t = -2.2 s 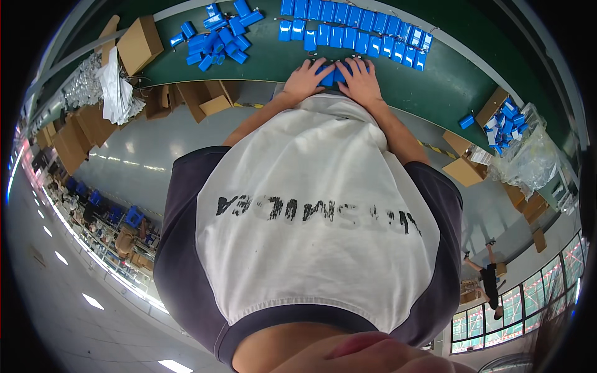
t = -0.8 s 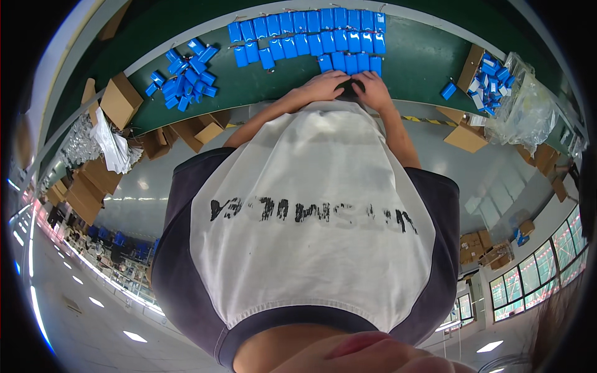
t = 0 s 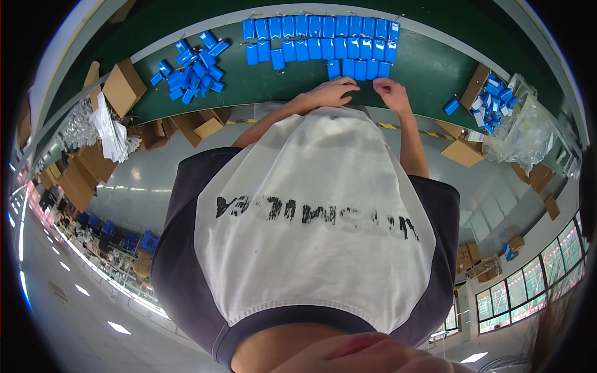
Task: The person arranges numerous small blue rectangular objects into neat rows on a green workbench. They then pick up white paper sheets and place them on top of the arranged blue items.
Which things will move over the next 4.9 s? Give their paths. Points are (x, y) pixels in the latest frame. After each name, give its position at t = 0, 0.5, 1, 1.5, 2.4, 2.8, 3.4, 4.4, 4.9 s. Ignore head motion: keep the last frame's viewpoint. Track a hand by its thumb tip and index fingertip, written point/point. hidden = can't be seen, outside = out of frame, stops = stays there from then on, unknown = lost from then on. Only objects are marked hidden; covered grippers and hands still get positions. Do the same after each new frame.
blue battery pack: (278, 59) (276, 48) (276, 46) (276, 46) hidden hidden hidden hidden hidden
blue battery pack: (218, 48) (218, 48) (218, 48) (225, 46) (251, 16) (251, 30) (248, 27) hidden hidden
blue battery pack: (206, 58) (206, 58) (206, 58) (208, 55) (248, 43) (248, 49) (250, 44) hidden hidden
blue battery pack: hidden hidden hidden hidden hidden hidden hidden (198, 49) (227, 45)
left hand: (350, 97)/(356, 89) (288, 77)/(289, 74) (265, 70)/(265, 68) (235, 51)/(231, 40) (259, 48)/(247, 38) (257, 54)/(247, 43) (217, 78)/(205, 73) (212, 92)/(200, 87) (209, 95)/(206, 92)
right hand: (375, 85)/(375, 83) (298, 73)/(294, 62) (280, 71)/(277, 60) (263, 73)/(262, 69) (252, 15)/(249, 13) (254, 31)/(245, 28) (224, 75)/(209, 66) (202, 52)/(205, 37) (232, 49)/(241, 37)

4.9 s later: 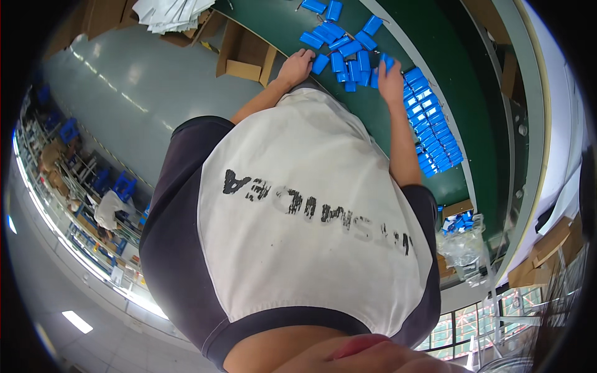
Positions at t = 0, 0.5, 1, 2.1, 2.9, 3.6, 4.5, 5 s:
blue battery pack: (372, 25) (372, 25) (372, 25) (372, 25) (378, 34) (399, 82) (392, 120) (396, 123)
blue battery pack: (386, 62) (387, 118) (390, 123) (390, 123) (390, 123) (390, 123) (389, 120) (394, 125)
blue battery pack: (376, 79) (376, 112) (378, 115) (378, 115) (378, 115) (378, 115) (378, 115) (388, 121)
blue battery pack: (313, 6) (313, 6) (313, 6) (313, 6) (314, 4) (336, 29) (357, 104) (378, 109)
left hand: (313, 62)/(313, 56) (308, 49)/(312, 35) (307, 57)/(302, 46) (297, 27)/(302, 17) (316, 0)/outside (341, 36)/(337, 26) (356, 115)/(365, 98) (372, 117)/(388, 106)
right hand: (379, 63)/(390, 62) (382, 110)/(395, 115) (338, 91)/(356, 87) (365, 51)/(368, 45) (377, 34)/(390, 30) (391, 81)/(403, 77) (385, 123)/(394, 110) (385, 126)/(393, 111)

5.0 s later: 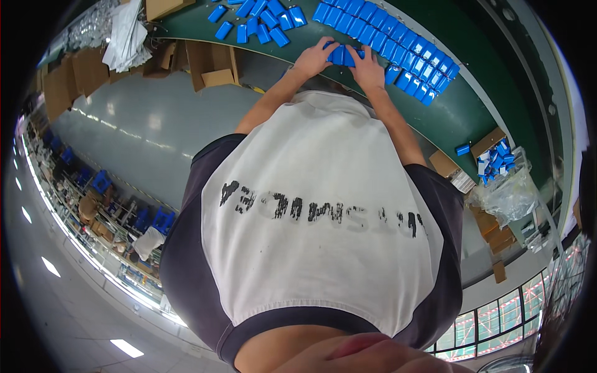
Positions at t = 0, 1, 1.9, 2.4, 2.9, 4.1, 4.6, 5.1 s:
blue battery pack: (349, 57) (369, 61) hidden hidden hidden hidden hidden hidden
blue battery pack: (339, 55) (358, 55) hidden hidden hidden hidden hidden hidden
blue battery pack: (330, 51) (346, 49) hidden hidden hidden hidden hidden hidden
blue battery pack: (279, 37) (279, 37) (280, 40) (287, 50) (315, 45) (331, 48) hidden hidden
blue battery pack: (298, 16) (298, 16) (298, 16) (303, 42) (330, 47) (341, 57) hidden hidden
blue battery pack: (285, 21) (285, 21) (285, 21) (285, 21) (285, 21) (285, 21) (283, 19) (304, 0)
blue battery pack: hidden hidden hidden (272, 25) (272, 25) (272, 25) (276, 24) (294, 28)
left hand: (331, 63)/(339, 44) (349, 63)/(357, 47) (287, 53)/(282, 33) (291, 66)/(295, 48) (312, 55)/(320, 38) (324, 46)/(313, 38) (289, 35)/(287, 11) (294, 38)/(297, 12)
right hand: (352, 68)/(347, 46) (367, 71)/(369, 58) (298, 33)/(289, 17) (307, 53)/(297, 42) (329, 58)/(325, 41) (328, 21)/(323, 13) (310, 32)/(298, 18) (308, 12)/outside

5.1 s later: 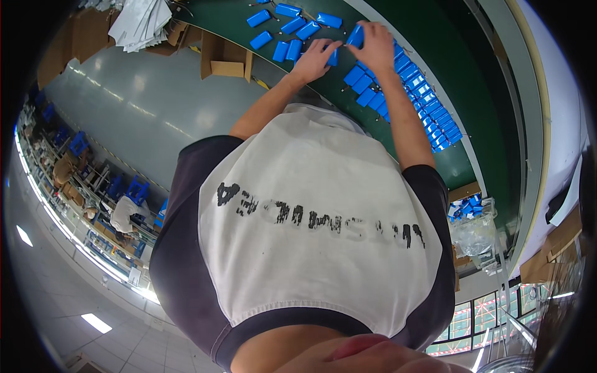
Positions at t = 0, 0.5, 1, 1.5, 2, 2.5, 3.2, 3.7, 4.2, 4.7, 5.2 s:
blue battery pack: (328, 21) (328, 21) (310, 34) (311, 35) (311, 35) (315, 33) (366, 32) (368, 30) (368, 30) (368, 30) hidden
blue battery pack: (355, 36) (375, 36) (374, 36) (375, 37) (374, 38) (377, 39) hidden hidden hidden hidden hidden
blue battery pack: (332, 56) (358, 52) (358, 52) (358, 52) (358, 52) hidden hidden hidden hidden hidden hidden
blue battery pack: (308, 31) (308, 31) (335, 47) (341, 75) (343, 69) (343, 69) hidden hidden hidden hidden hidden
blue battery pack: (301, 60) (301, 60) (301, 60) (301, 60) (300, 60) (306, 61) (347, 43) hidden hidden hidden hidden
blue battery pack: (293, 25) (293, 25) (293, 25) (293, 25) (293, 25) (293, 25) (293, 25) (295, 26) (318, 21) (341, 17) (359, 20)
blue battery pack: (294, 49) (294, 49) (294, 49) (294, 49) (294, 49) (294, 49) (294, 49) (303, 44) (321, 52) (337, 61) (337, 61)
blue battery pack: (281, 51) (281, 51) (281, 51) (281, 51) (281, 51) (281, 51) (281, 51) (281, 51) (281, 51) (287, 48) (343, 32)
left hand: (328, 65)/(342, 42) (352, 60)/(368, 50) (336, 51)/(344, 48) (340, 84)/(345, 63) (325, 77)/(330, 62) (304, 73)/(318, 60) (341, 53)/(353, 44) (311, 55)/(305, 33) (328, 72)/(337, 64) (293, 58)/(290, 40) (343, 40)/(341, 24)
right hand: (351, 44)/(359, 22) (369, 42)/(378, 25) (376, 40)/(380, 26) (374, 39)/(380, 26) (373, 36)/(382, 22) (328, 37)/(316, 25) (372, 31)/(363, 22) (304, 29)/(299, 18) (308, 43)/(306, 30) (350, 15)/(344, 8) (366, 18)/(358, 10)

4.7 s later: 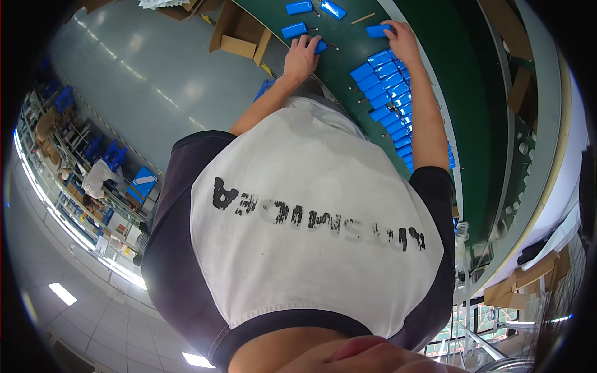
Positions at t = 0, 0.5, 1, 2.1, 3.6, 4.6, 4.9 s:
blue battery pack: (378, 31) (394, 39) (393, 40) (395, 39) hidden hidden hidden
blue battery pack: (318, 46) (376, 46) (375, 48) (375, 48) hidden hidden hidden
blue battery pack: (333, 9) (333, 9) (332, 10) (348, 54) hidden hidden hidden
blue battery pack: (294, 31) (294, 31) (294, 31) (294, 31) (301, 35) (354, 67) (354, 67)
blue battery pack: (298, 7) (298, 7) (298, 7) (298, 7) (298, 12) (385, 35) (384, 31)
left hand: (318, 56)/(321, 38) (372, 52)/(376, 37) (345, 26)/(347, 14) (339, 68)/(353, 64) (295, 38)/(306, 28) (341, 12)/outside outside
right hand: (386, 30)/(383, 22) (400, 37)/(394, 28) (402, 35)/(406, 27) (393, 40)/(402, 28) (301, 16)/(298, 3) (387, 36)/(386, 23) (397, 34)/(403, 24)

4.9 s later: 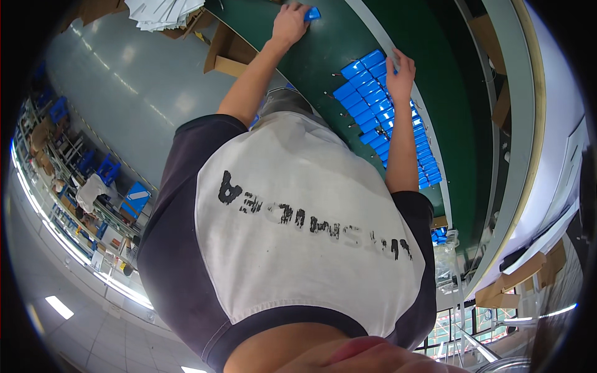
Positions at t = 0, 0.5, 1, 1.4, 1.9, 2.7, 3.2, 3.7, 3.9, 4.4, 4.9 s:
blue battery pack: hidden hidden (411, 221) (411, 221) (411, 221) (411, 221) (411, 221) (411, 221) (411, 221) (412, 213) (425, 242)
blue battery pack: (311, 14) (332, 81) (339, 80) (336, 81) (336, 81) (316, 54) (315, 53) hidden hidden hidden hidden
left hand: (309, 20)/(308, 7) (332, 84)/(328, 74) (346, 79)/(346, 66) (346, 127)/(349, 121) (356, 147)/(360, 142) (322, 62)/(306, 42) (346, 41)/(335, 23) (355, 29)/(343, 7) (350, 31)/(342, 12) (334, 40)/(335, 29) (353, 82)/(359, 79)
right hand: (387, 59)/(393, 49) (390, 89)/(392, 83) (392, 148)/(394, 145) (348, 127)/(350, 121) (366, 156)/(368, 153) (393, 166)/(403, 172) (413, 167)/(421, 171) (424, 156)/(430, 160) (423, 171)/(429, 174) (406, 205)/(408, 205) (422, 238)/(422, 233)

